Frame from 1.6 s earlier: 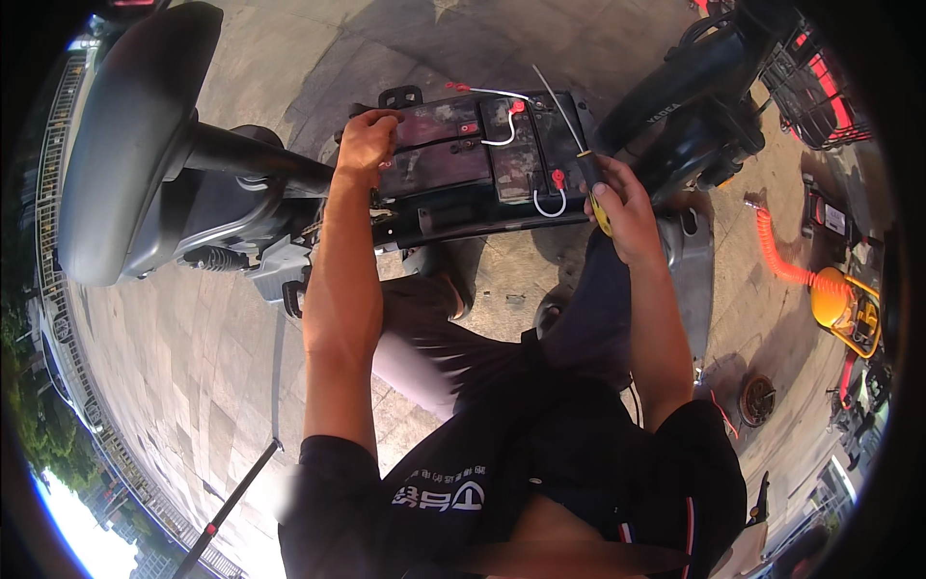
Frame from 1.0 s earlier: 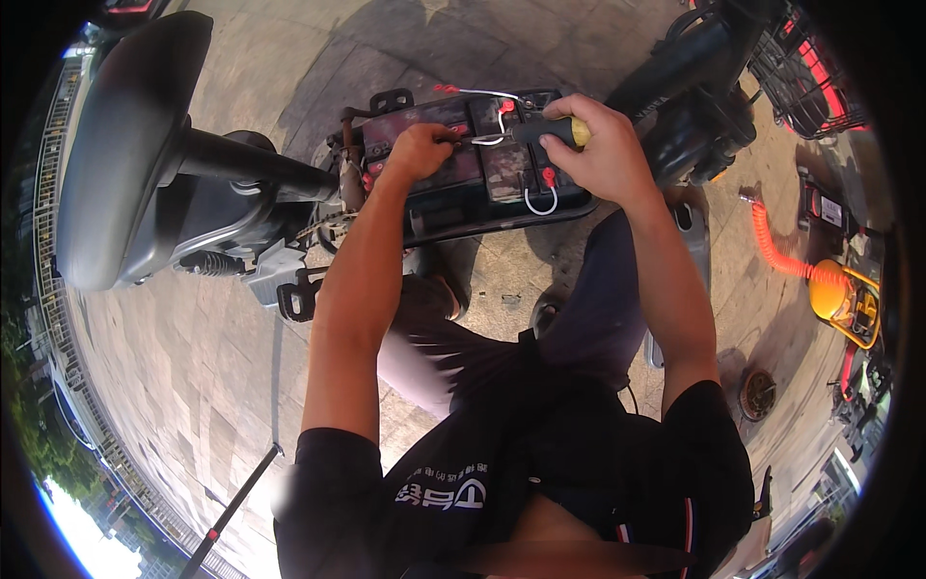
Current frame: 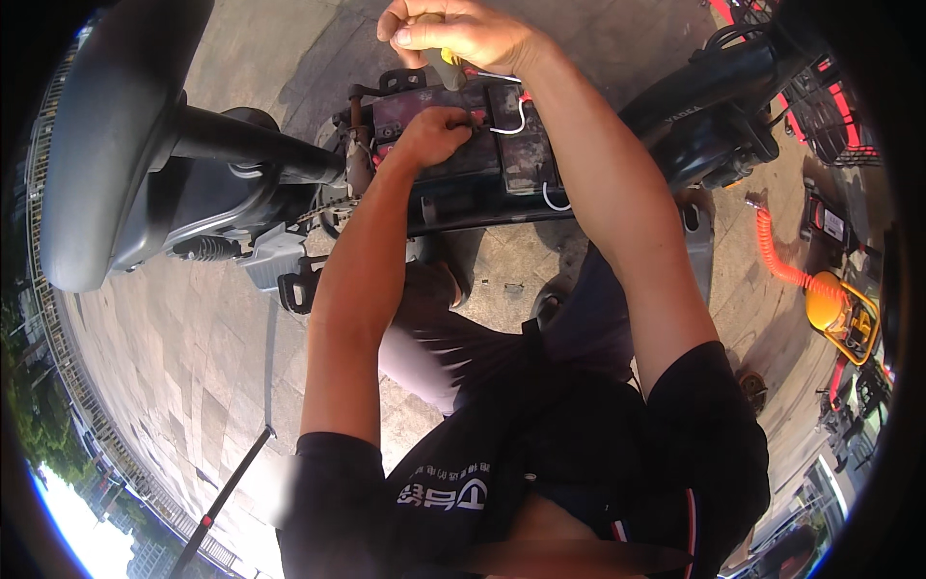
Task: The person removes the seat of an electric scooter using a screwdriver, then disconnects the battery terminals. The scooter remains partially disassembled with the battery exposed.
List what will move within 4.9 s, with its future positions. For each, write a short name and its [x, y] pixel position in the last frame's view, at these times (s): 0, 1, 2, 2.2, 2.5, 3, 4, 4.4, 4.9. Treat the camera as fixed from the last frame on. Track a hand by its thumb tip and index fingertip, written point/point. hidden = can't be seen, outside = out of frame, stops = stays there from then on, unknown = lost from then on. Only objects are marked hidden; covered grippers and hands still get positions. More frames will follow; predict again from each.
yellow and black screwdriver: [451, 75] [471, 67] [463, 61] [461, 67] [468, 66] [476, 61] [451, 55] [459, 46] [480, 48]
white jumper wire with red and black caps: [515, 129] [509, 103] [501, 103] [502, 102] [511, 117] [514, 126] [513, 125] [513, 125] [502, 116]
left hand: [469, 134]/[472, 126] [473, 119]/[479, 109] [455, 141]/[462, 122] [458, 143]/[468, 121] [464, 146]/[480, 128] [474, 121]/[479, 111] [483, 118]/[470, 116] [488, 116]/[474, 115] [468, 141]/[462, 127]
right hand: [396, 40]/[387, 40] [460, 55]/[471, 46] [455, 51]/[474, 35] [438, 64]/[465, 47] [448, 60]/[451, 44] [451, 65]/[466, 38] [419, 50]/[449, 35] [427, 42]/[462, 31] [456, 35]/[477, 25]

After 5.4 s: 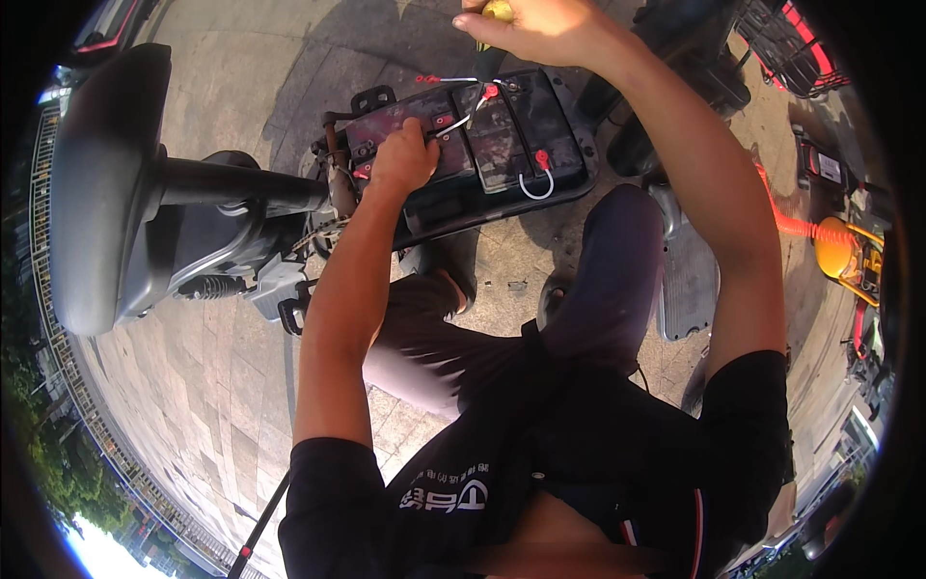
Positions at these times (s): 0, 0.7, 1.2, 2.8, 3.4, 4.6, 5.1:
yellow and black screwdriver: [486, 68] [539, 63] [574, 80] [571, 63] [550, 39] [542, 37] [553, 40]
left hand: [434, 144]/[414, 135] [412, 142]/[412, 153] [462, 128]/[454, 127] [478, 89]/[479, 83] [489, 94]/[480, 93] [494, 95]/[482, 92] [486, 91]/[480, 89]
right hand: [467, 24]/[482, 11] [600, 18]/[601, 21] [645, 38]/[643, 41] [572, 11]/[585, 18] outside outside outside

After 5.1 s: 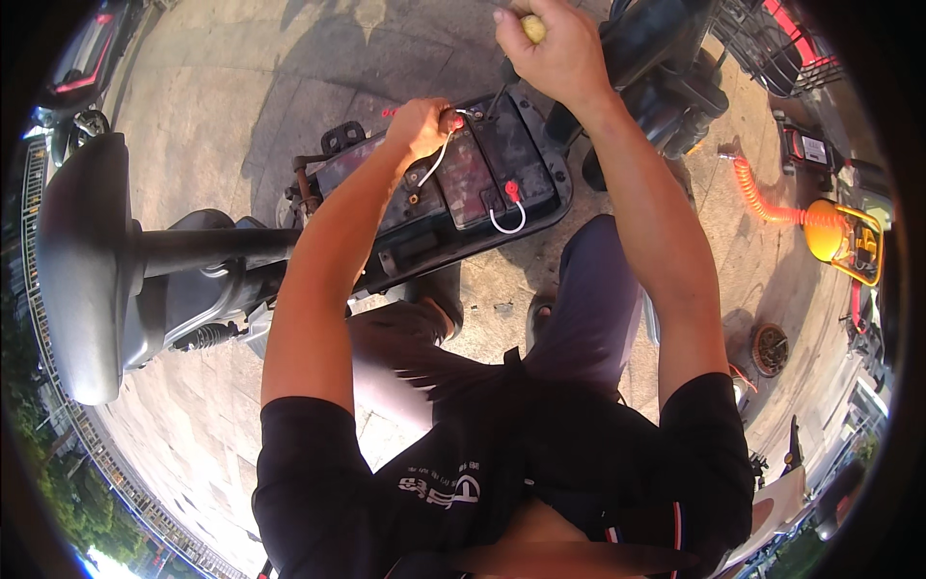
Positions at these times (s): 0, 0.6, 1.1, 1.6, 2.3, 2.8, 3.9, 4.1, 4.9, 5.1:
yellow and black screwdriver: [511, 69] [496, 67] [494, 67] [473, 68] [462, 74] [467, 82] [423, 68] [426, 66] [377, 101] [377, 101]
white jumper wire with red cap: [394, 111] [394, 111] [394, 111] [409, 111] [424, 111] [414, 108] stops
left hand: [454, 120]/[448, 117] [459, 121]/[450, 118] [458, 120]/[451, 118] [462, 103]/[454, 107] [387, 114]/[397, 101] [461, 112]/[460, 101] [456, 99]/[456, 98] [455, 98]/[440, 105] [342, 257]/[362, 247] [319, 298]/[340, 286]
right hand: [501, 15]/[518, 14] [485, 11]/[503, 10] [484, 10]/[501, 8] [459, 14]/[474, 10] [437, 24]/[462, 19] [436, 39]/[464, 27] [376, 40]/[394, 22] [385, 32]/[417, 22] [418, 90]/[420, 84] [399, 117]/[391, 113]

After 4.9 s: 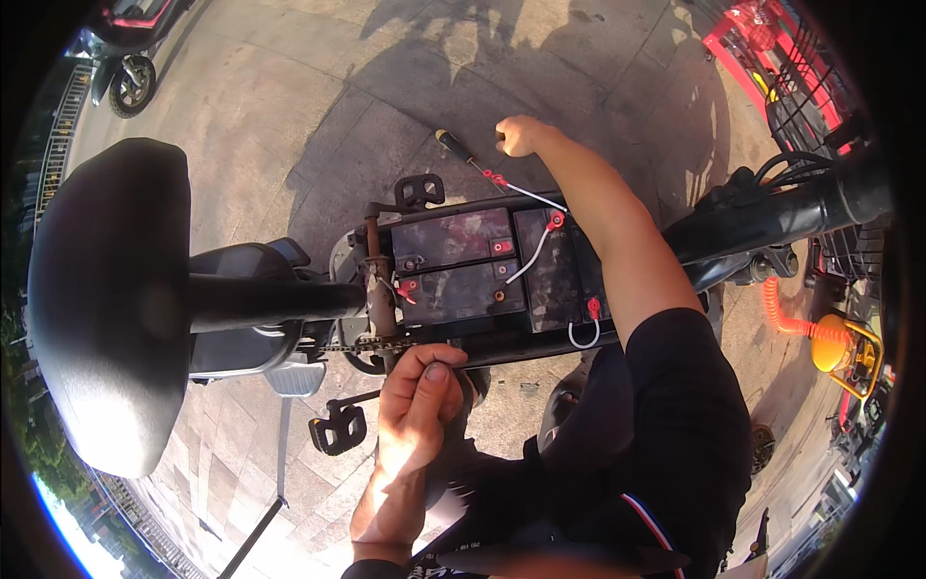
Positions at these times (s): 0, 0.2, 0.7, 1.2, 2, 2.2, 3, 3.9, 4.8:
yellow and black screwdriver: [466, 155] [466, 155] [472, 161] [499, 68] [629, 198] [626, 197] [629, 221] [637, 209] [629, 199]
white jumper wire with red and black caps: [532, 258] [532, 258] [532, 258] [532, 258] [541, 241] [543, 241] [536, 263] stops
left hand: [438, 365]/[458, 355] [402, 399]/[425, 390] [387, 407]/[410, 400] [440, 378]/[458, 373] [544, 221]/[537, 211] [547, 223]/[537, 218] [546, 207]/[545, 197] [556, 204]/[549, 199] [551, 203]/[537, 194]
right hand: [500, 152]/[501, 145] [471, 172]/[461, 165] [485, 172]/[479, 167] [466, 30]/[463, 9] [616, 123]/[629, 103] [610, 128]/[624, 107] [586, 161]/[576, 135] [553, 129]/[555, 120] [536, 130]/[544, 118]

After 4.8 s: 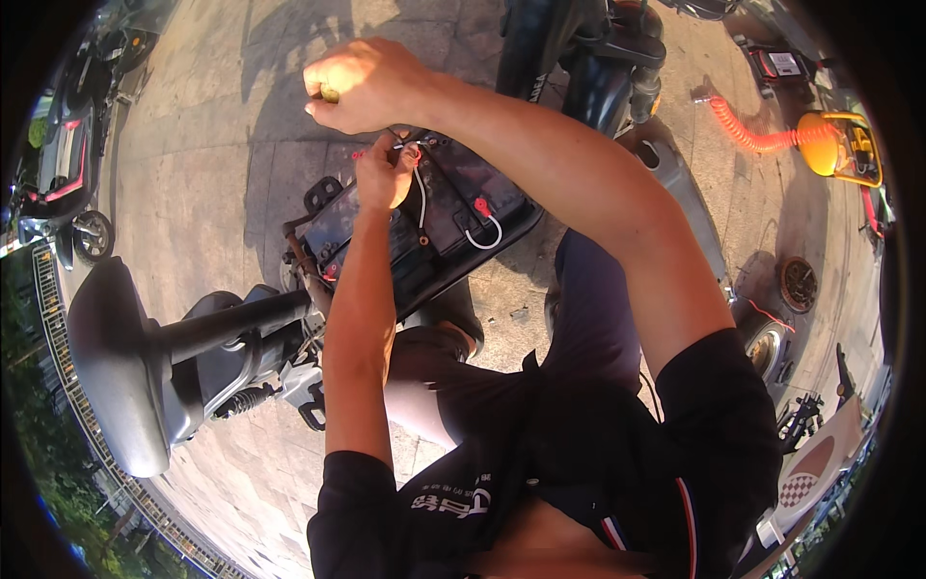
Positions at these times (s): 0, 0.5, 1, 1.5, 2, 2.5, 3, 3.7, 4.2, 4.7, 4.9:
yellow and black screwdriver: [354, 111] [356, 112] [366, 107] [420, 78] [585, 217] [699, 246] [618, 256] [673, 201] [416, 101] [417, 85] [414, 94]
white jumper wire with red and black caps: [424, 195] [421, 199] [422, 197] [400, 198] [442, 248] [666, 240] [604, 240] hidden hidden hidden hidden
left hand: [413, 144]/[402, 144] [421, 156]/[405, 156] [414, 152]/[403, 154] [389, 151]/[394, 156] [424, 185]/[438, 195] [561, 218]/[569, 218] [507, 230]/[518, 241] [427, 209]/[437, 203] [402, 177]/[404, 174] [378, 180]/[384, 178] [378, 175]/[384, 175]
right hand: [316, 109]/[324, 95] [337, 117]/[327, 102] [357, 104]/[345, 95] [420, 20]/[410, 5] [544, 154]/[545, 141] [668, 206]/[671, 187] [632, 229]/[629, 234] [725, 188]/[724, 169] [372, 86]/[382, 73] [388, 47]/[395, 41] [382, 72]/[390, 61]

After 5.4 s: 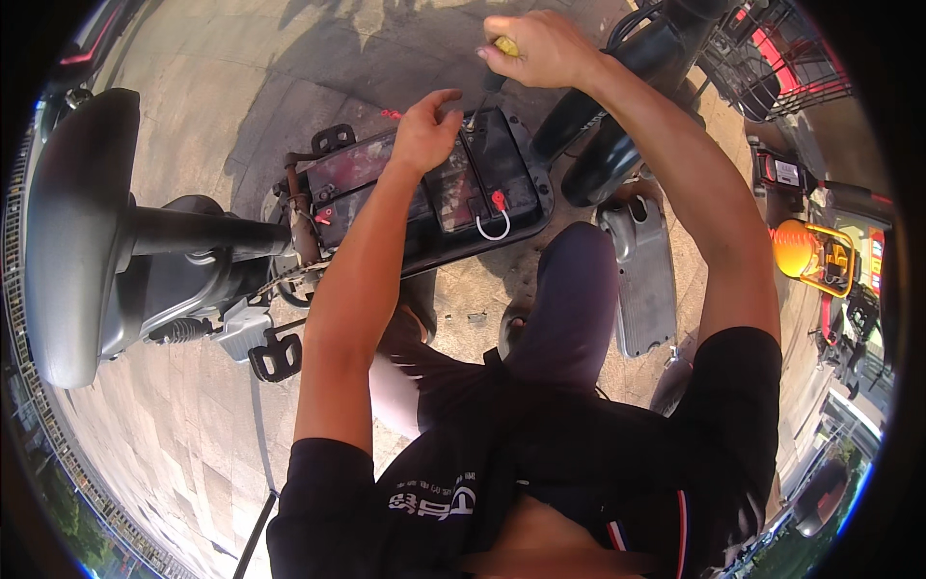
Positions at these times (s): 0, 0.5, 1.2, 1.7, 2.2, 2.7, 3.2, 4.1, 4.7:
yellow and black screwdriver: [493, 78] [480, 74] [463, 71] [475, 70] [488, 74] [486, 55] [481, 66] [491, 80] [496, 82]
white jumper wire with red cap: [405, 116] [405, 116] [405, 116] [405, 116] [436, 118] [406, 124] [417, 169] [421, 185] [422, 185]
left hand: [457, 114]/[456, 101] [475, 99]/[472, 92] [466, 107]/[462, 103] [473, 114]/[467, 111] [452, 124]/[455, 111] [450, 127]/[442, 122] [458, 137]/[441, 134] [455, 137]/[439, 137] [451, 134]/[437, 134]
right hand: [482, 53]/[495, 40] [473, 13]/[464, 18] [441, 54]/[453, 40] [447, 38]/[460, 30] [458, 39]/[472, 29] [473, 47]/[482, 36] [467, 47]/[462, 36] [478, 45]/[483, 40] [483, 46]/[473, 30]

